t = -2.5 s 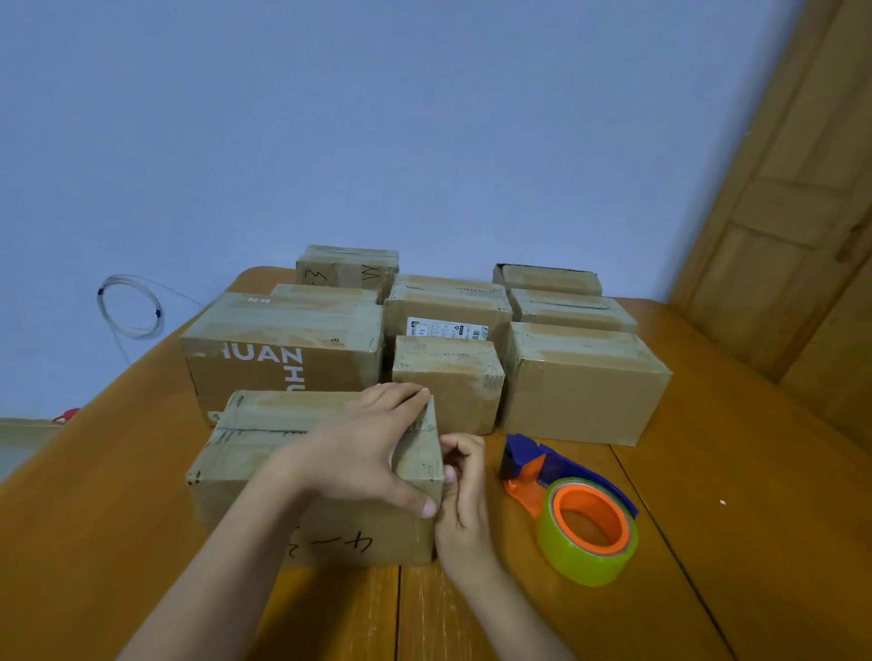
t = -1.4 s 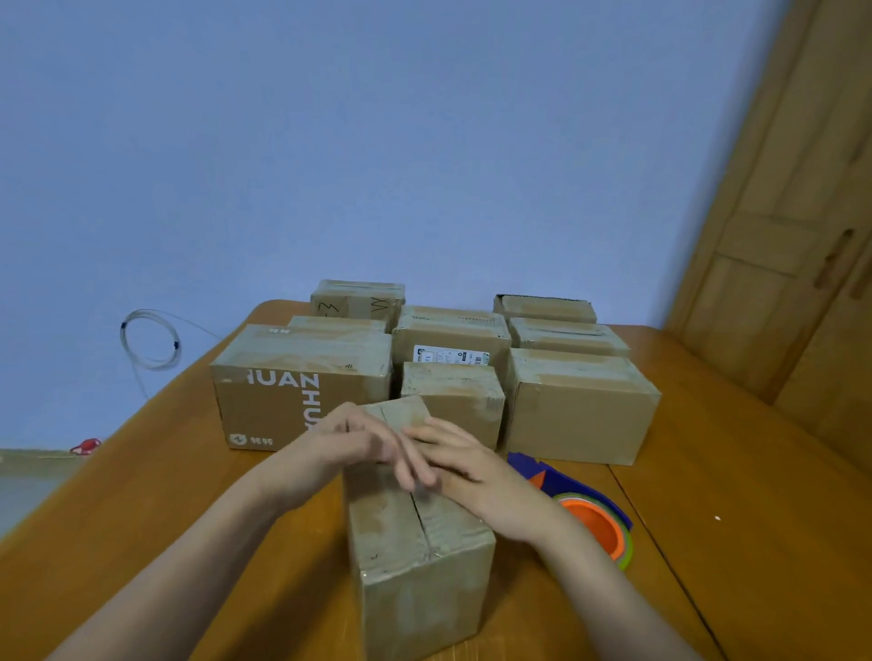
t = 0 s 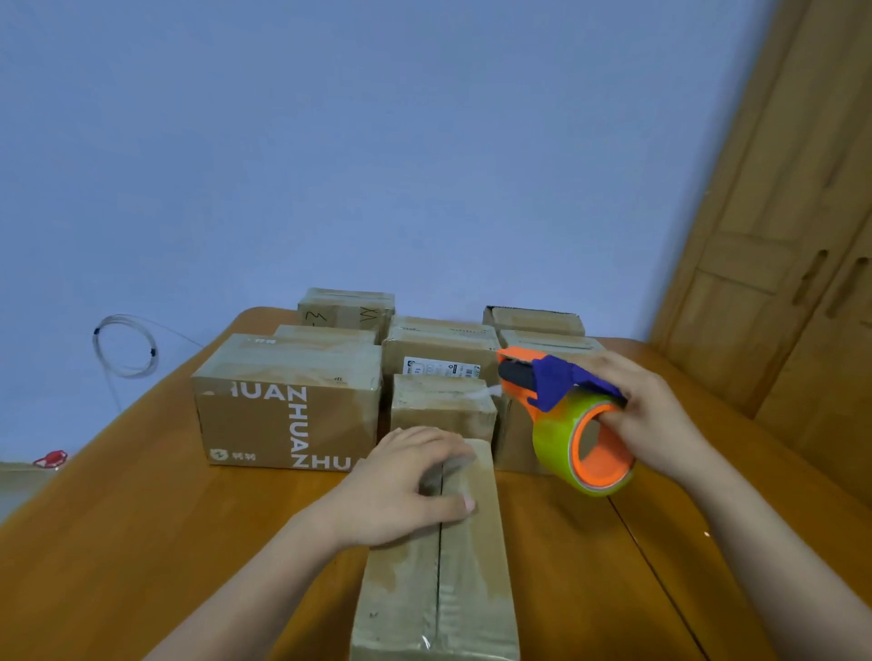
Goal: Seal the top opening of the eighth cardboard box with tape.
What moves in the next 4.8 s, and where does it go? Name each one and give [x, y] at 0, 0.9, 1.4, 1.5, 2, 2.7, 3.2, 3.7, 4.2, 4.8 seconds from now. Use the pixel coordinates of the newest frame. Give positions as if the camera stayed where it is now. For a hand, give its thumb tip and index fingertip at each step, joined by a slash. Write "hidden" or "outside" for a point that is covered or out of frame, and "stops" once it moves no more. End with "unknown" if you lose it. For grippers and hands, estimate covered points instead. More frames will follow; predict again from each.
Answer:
plain taped cardboard box: [436, 559] [429, 542] [429, 542] [429, 542] [429, 542] [429, 542] [429, 542] [423, 542] [369, 540] [375, 552]
blue and orange tape dispenser: [570, 416] [542, 387] [541, 403] [562, 413] [609, 437] [563, 505] [545, 504] [545, 506] [515, 529] [516, 489]
left hand: [478, 501]/[479, 449] [468, 373]/[467, 390] [452, 397]/[449, 408] [415, 394]/[415, 408] [375, 409]/[359, 428] [371, 452]/[362, 469] [376, 482]/[374, 506] [453, 424]/[411, 392] [477, 461]/[428, 375] [471, 461]/[428, 375]
right hand: [598, 413]/[551, 364] [596, 386]/[535, 327] [565, 389]/[518, 350] [591, 397]/[543, 362] [628, 443]/[594, 387] [590, 511]/[557, 455] [568, 536]/[542, 464] [567, 560]/[550, 464] [515, 603]/[514, 487] [547, 475]/[506, 423]

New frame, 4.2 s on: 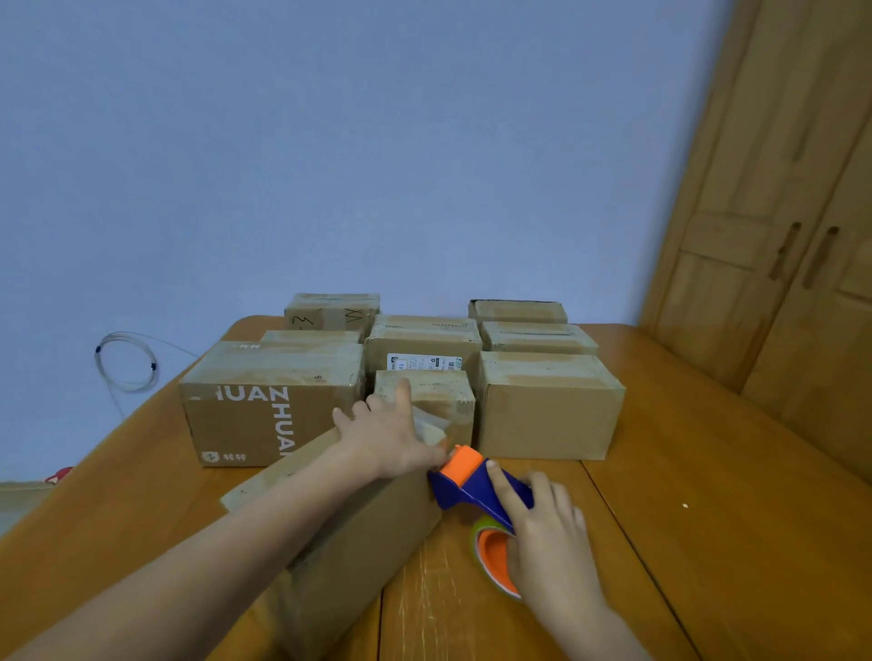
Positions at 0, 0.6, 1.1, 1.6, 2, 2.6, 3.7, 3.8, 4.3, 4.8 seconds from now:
plain taped cardboard box: [341, 525] [346, 536] [342, 530] [313, 524] [313, 520] [305, 547] [297, 547] [296, 549] [294, 545] [299, 539]
blue and orange tape dispenser: [488, 511] [482, 471] [567, 494] [554, 522] [563, 520] stops
left hand: [451, 449]/[403, 370] [445, 449]/[403, 370] [443, 466]/[415, 379] [408, 530]/[434, 394] [419, 498]/[405, 390] [411, 503]/[401, 387] [413, 501]/[400, 394] stops
right hand: [492, 582]/[489, 472] [514, 457]/[475, 411] [591, 466]/[534, 433] [563, 519]/[560, 497] [465, 446]/[439, 407] [457, 483]/[426, 450] [429, 494]/[410, 451] [431, 493]/[410, 458] [399, 436]/[414, 408] [417, 435]/[407, 436]

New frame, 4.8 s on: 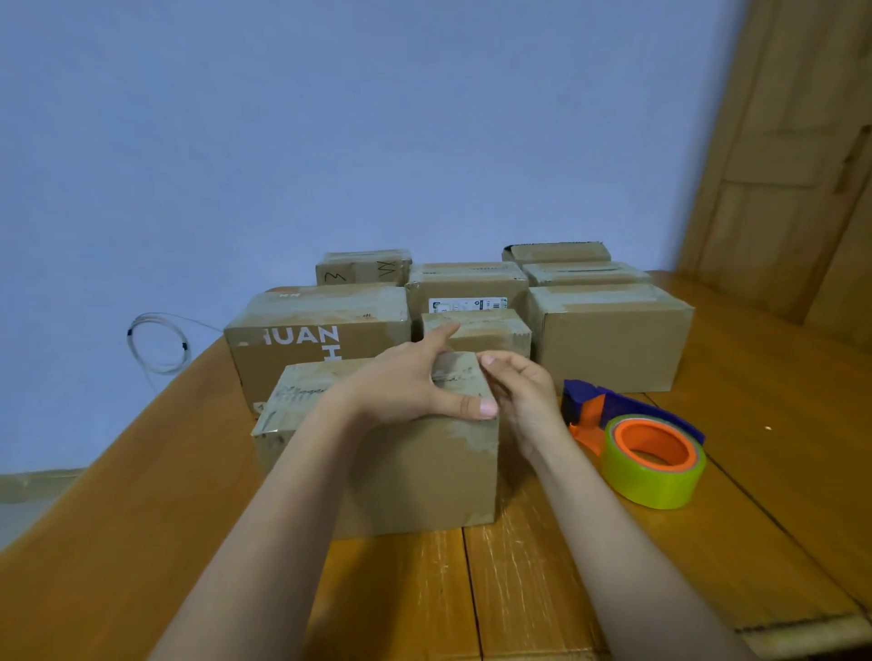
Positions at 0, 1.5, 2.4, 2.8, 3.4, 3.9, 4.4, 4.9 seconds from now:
left hand: [501, 413]/[463, 319] [501, 416]/[464, 321] [505, 416]/[464, 320] [496, 417]/[467, 324] [509, 423]/[470, 326] [507, 428]/[474, 329] [517, 411]/[475, 328] [425, 323]/[423, 304]
right hand: [479, 360]/[470, 361] [522, 375]/[475, 357] [544, 383]/[501, 367] [489, 415]/[493, 405] [492, 416]/[491, 423] [480, 411]/[480, 392] [490, 417]/[474, 379] [424, 381]/[422, 320]

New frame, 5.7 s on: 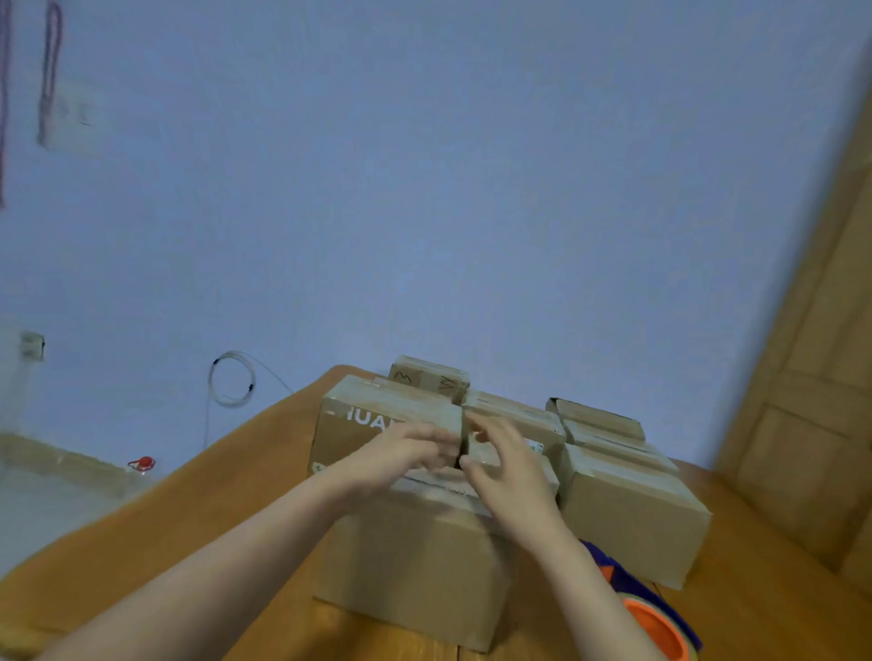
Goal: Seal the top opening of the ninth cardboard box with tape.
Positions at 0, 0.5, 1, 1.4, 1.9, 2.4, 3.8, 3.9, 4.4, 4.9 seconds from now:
plain taped cardboard box: [420, 552] [420, 552] [421, 546] [423, 545] [422, 545] [468, 528] [546, 328] [540, 337] [521, 376] [517, 390]
left hand: [433, 463]/[466, 443] [453, 458]/[480, 457] [410, 454]/[410, 428] [416, 482]/[411, 441] [435, 512]/[425, 448] [459, 519]/[467, 434] [530, 340]/[544, 297] [525, 350]/[538, 308] [504, 392]/[512, 357] [495, 402]/[503, 377]
right hand: [458, 454]/[459, 409] [474, 435]/[472, 441] [478, 489]/[482, 496] [479, 490]/[481, 452] [467, 471]/[475, 435] [498, 521]/[500, 440] [557, 347]/[565, 300] [552, 358]/[559, 311] [529, 400]/[530, 360] [525, 413]/[524, 382]

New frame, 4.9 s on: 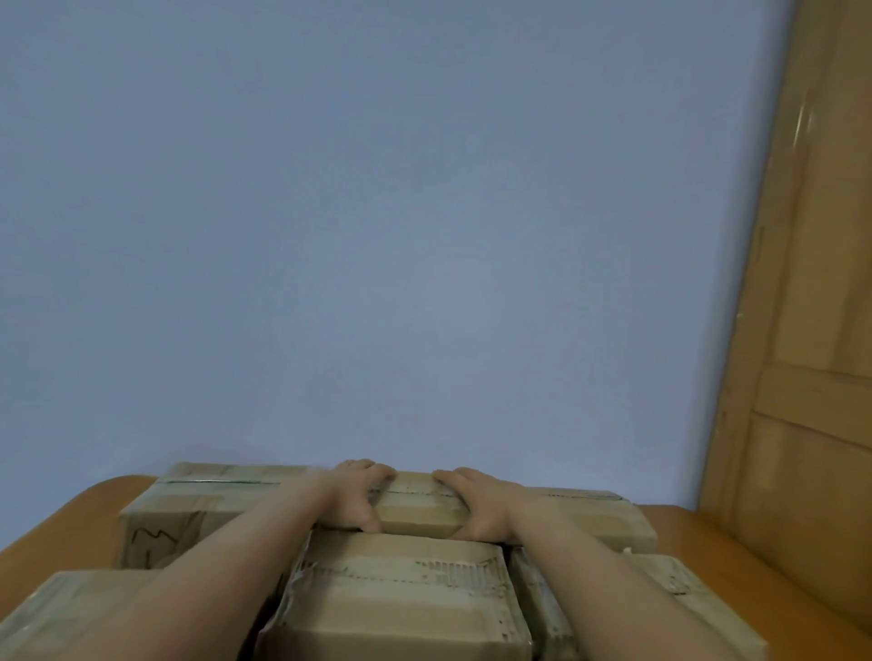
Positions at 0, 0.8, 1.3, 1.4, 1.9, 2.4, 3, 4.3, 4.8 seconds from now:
plain taped cardboard box: [416, 504] [401, 515] stops
cardboard box with white label marked 2-4: [593, 521] [555, 516] [567, 520] [569, 513] [626, 446] outside hidden hidden hidden
left hand: [379, 529]/[392, 466] [529, 491]/[505, 450] [538, 539]/[523, 495] [540, 532]/[526, 489] [578, 444]/[570, 387] [728, 458]/[671, 312] unknown
right hand: [438, 540]/[431, 466] [566, 529]/[563, 476] [583, 538]/[568, 496] [587, 535]/[575, 492] [627, 441]/[619, 387] [817, 444]/[768, 291] unknown

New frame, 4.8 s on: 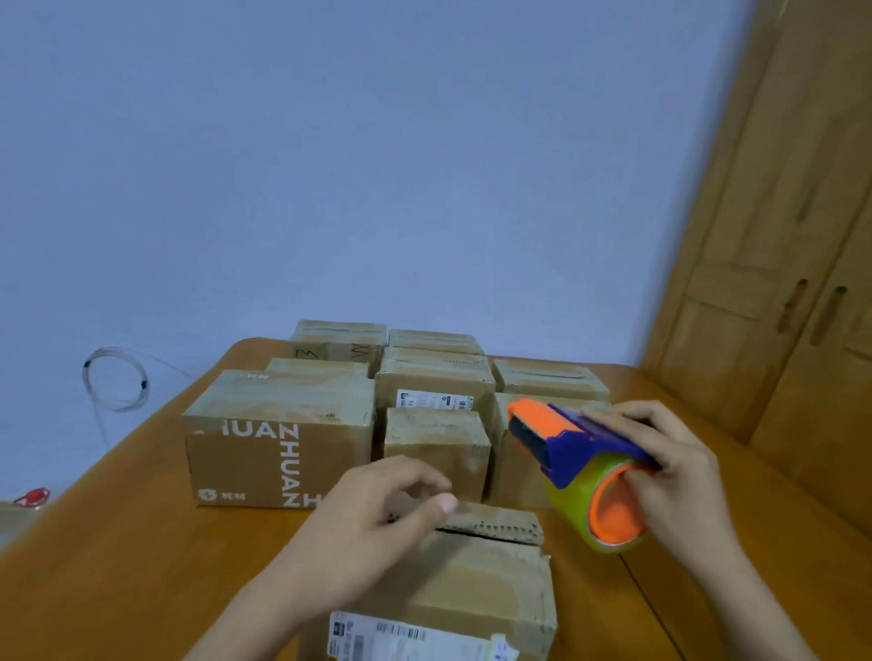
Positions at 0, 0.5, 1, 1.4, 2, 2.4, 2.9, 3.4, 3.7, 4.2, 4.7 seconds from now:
blue and orange tape dispenser: [583, 470] [537, 463] [548, 456] [569, 457] [558, 462] [555, 477] [634, 530] [672, 549] [662, 558] [656, 558] [685, 552]
left hand: [461, 498]/[463, 492] [466, 435]/[481, 479] [448, 435]/[471, 482] [422, 409]/[473, 492] [474, 441]/[498, 482] [456, 443]/[466, 494] [363, 477]/[337, 510] [291, 474]/[254, 512] [268, 497]/[243, 521] [260, 504]/[229, 524] [248, 488]/[213, 509]
right hand: [638, 478]/[578, 410] [602, 453]/[540, 395] [614, 438]/[558, 385] [629, 433]/[585, 381] [596, 432]/[578, 390] [581, 455]/[548, 404] [673, 550]/[619, 463] [712, 559]/[651, 477] [710, 556]/[643, 486] [695, 559]/[635, 485] [726, 577]/[663, 483]

